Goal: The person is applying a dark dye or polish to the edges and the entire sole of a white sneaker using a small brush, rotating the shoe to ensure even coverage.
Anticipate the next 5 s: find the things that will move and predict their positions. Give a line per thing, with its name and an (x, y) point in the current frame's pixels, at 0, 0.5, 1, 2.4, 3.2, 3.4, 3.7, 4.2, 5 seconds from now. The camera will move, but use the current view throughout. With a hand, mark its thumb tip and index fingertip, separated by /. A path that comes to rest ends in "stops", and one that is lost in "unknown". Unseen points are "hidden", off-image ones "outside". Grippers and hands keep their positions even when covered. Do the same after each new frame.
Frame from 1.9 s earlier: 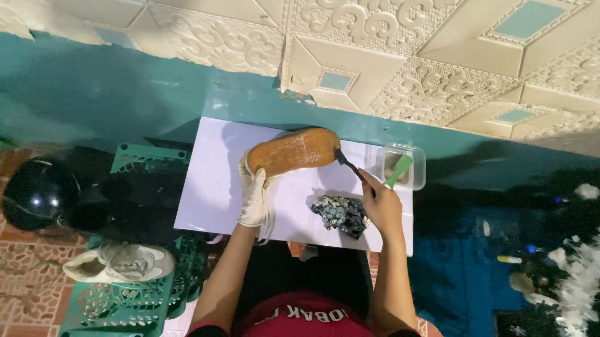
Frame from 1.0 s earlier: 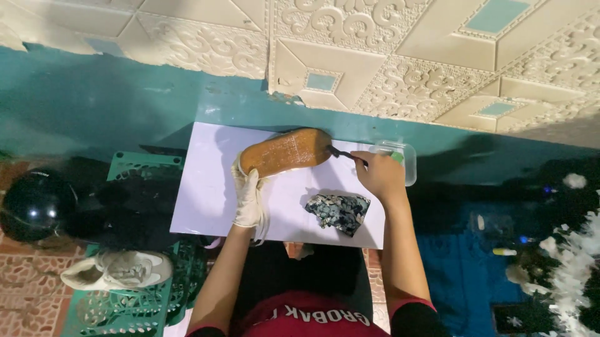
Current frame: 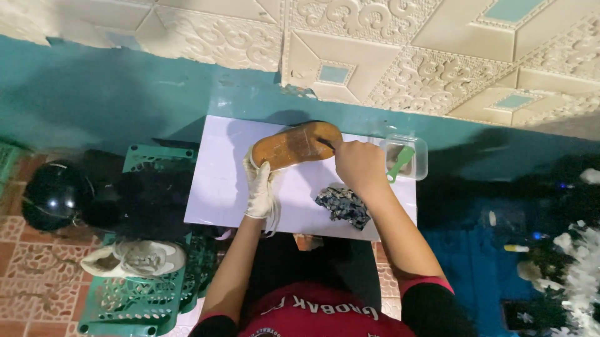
small black brush: (329, 144) (287, 153) (303, 152) (330, 158) (292, 171) (289, 172) (292, 169) (308, 156) (297, 166)
right hand: (347, 154)/(348, 162) (299, 154)/(307, 163) (316, 158)/(320, 163) (346, 172)/(336, 185) (310, 181)/(305, 195) (309, 183)/(303, 197) (311, 179)/(305, 194) (323, 170)/(313, 182) (312, 178)/(310, 193)

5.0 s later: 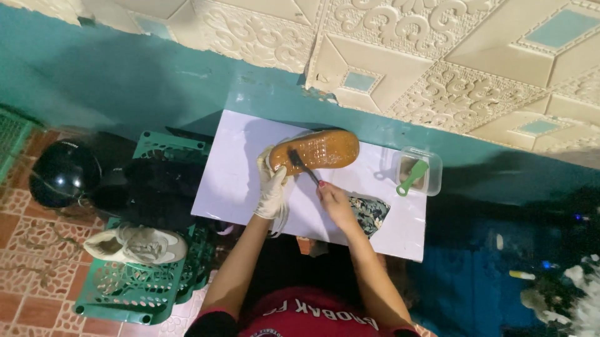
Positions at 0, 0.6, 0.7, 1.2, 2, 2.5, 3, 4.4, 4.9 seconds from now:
small black brush: (307, 170) (317, 162) (304, 169) (321, 168) (341, 176) (356, 171) (345, 176) (355, 158) (337, 166)
left hand: (285, 164)/(268, 148) (286, 165)/(267, 148) (287, 165)/(268, 148) (283, 161)/(270, 151) (292, 167)/(281, 146) stops
right hand: (322, 183)/(318, 199) (330, 179)/(320, 188) (323, 187)/(314, 193) (338, 185)/(331, 185) (354, 184)/(347, 192) (367, 185)/(360, 190) (359, 188)/(352, 194) (365, 170)/(363, 172) (349, 175)/(343, 182)

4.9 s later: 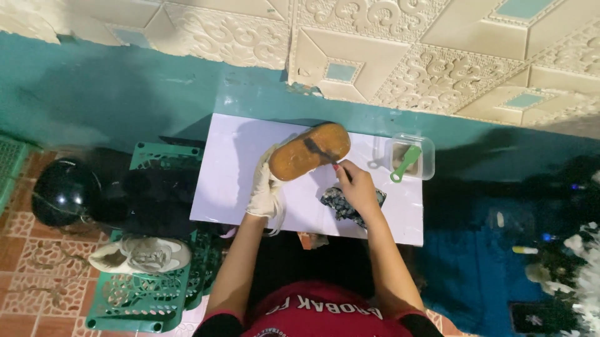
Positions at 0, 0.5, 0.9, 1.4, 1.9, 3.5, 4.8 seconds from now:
small black brush: (328, 157) (326, 161) (324, 165) (341, 151) (348, 148) (315, 168) (313, 178)
right hand: (340, 165)/(335, 172) (338, 166)/(334, 175) (338, 173)/(335, 181) (353, 163)/(347, 169) (358, 159)/(352, 167) (330, 179)/(328, 183) (327, 188)/(325, 193)

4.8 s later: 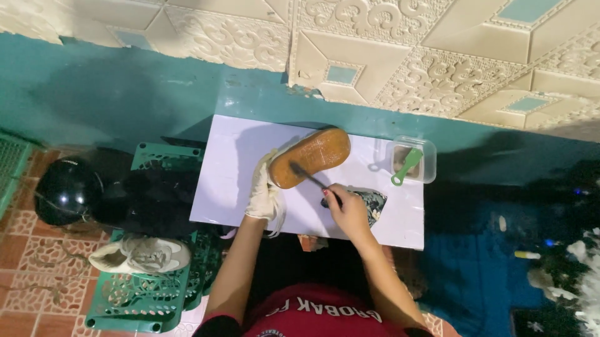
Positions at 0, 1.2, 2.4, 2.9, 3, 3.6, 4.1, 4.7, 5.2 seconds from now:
small black brush: (314, 181) (338, 180) (330, 178) (331, 175) (325, 179) (349, 160) (338, 160) (344, 156) (347, 158)
right hand: (328, 191)/(326, 196) (348, 190)/(346, 194) (347, 187)/(343, 192) (343, 185)/(342, 190) (340, 185)/(338, 191) (357, 175)/(359, 178) (345, 177)/(344, 180) (352, 172)/(351, 176) (354, 172)/(354, 177)

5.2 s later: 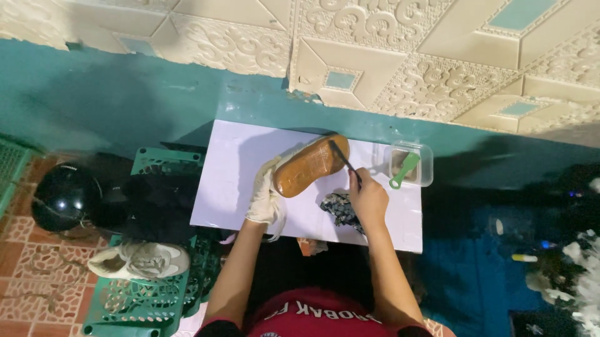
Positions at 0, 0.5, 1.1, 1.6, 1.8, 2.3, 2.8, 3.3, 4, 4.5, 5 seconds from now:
small black brush: (345, 161) (339, 171) (354, 175) (352, 179) (346, 182) (346, 179) (346, 176) (349, 174) (323, 188) (349, 172) (339, 176)
right hand: (352, 175)/(352, 179) (348, 184)/(344, 190) (363, 188)/(362, 193) (362, 193)/(362, 196) (357, 195)/(358, 196) (352, 193)/(354, 193) (357, 189)/(356, 191) (360, 189)/(362, 192) (336, 200)/(334, 201) (356, 187)/(355, 191) (353, 187)/(348, 190)

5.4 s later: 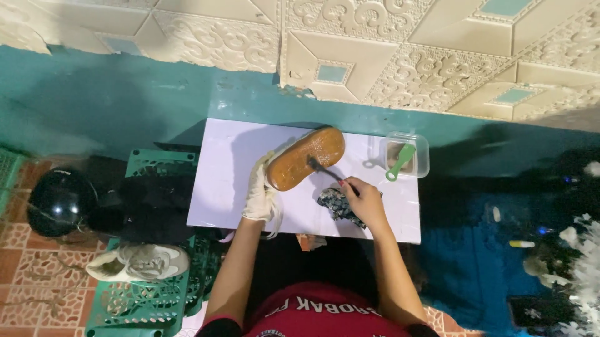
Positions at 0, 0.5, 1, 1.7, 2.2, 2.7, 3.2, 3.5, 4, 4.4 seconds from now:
small black brush: (330, 173) (337, 168) (339, 166) (338, 161) (333, 158) (334, 172) (341, 183) (351, 182) (350, 158) (350, 154)
right hand: (347, 180)/(345, 183) (348, 182)/(348, 183) (348, 179)/(348, 181) (348, 171)/(348, 176) (341, 168)/(342, 173) (345, 184)/(347, 187) (352, 194)/(354, 195) (362, 193)/(363, 193) (358, 179)/(355, 161) (359, 173)/(354, 156)

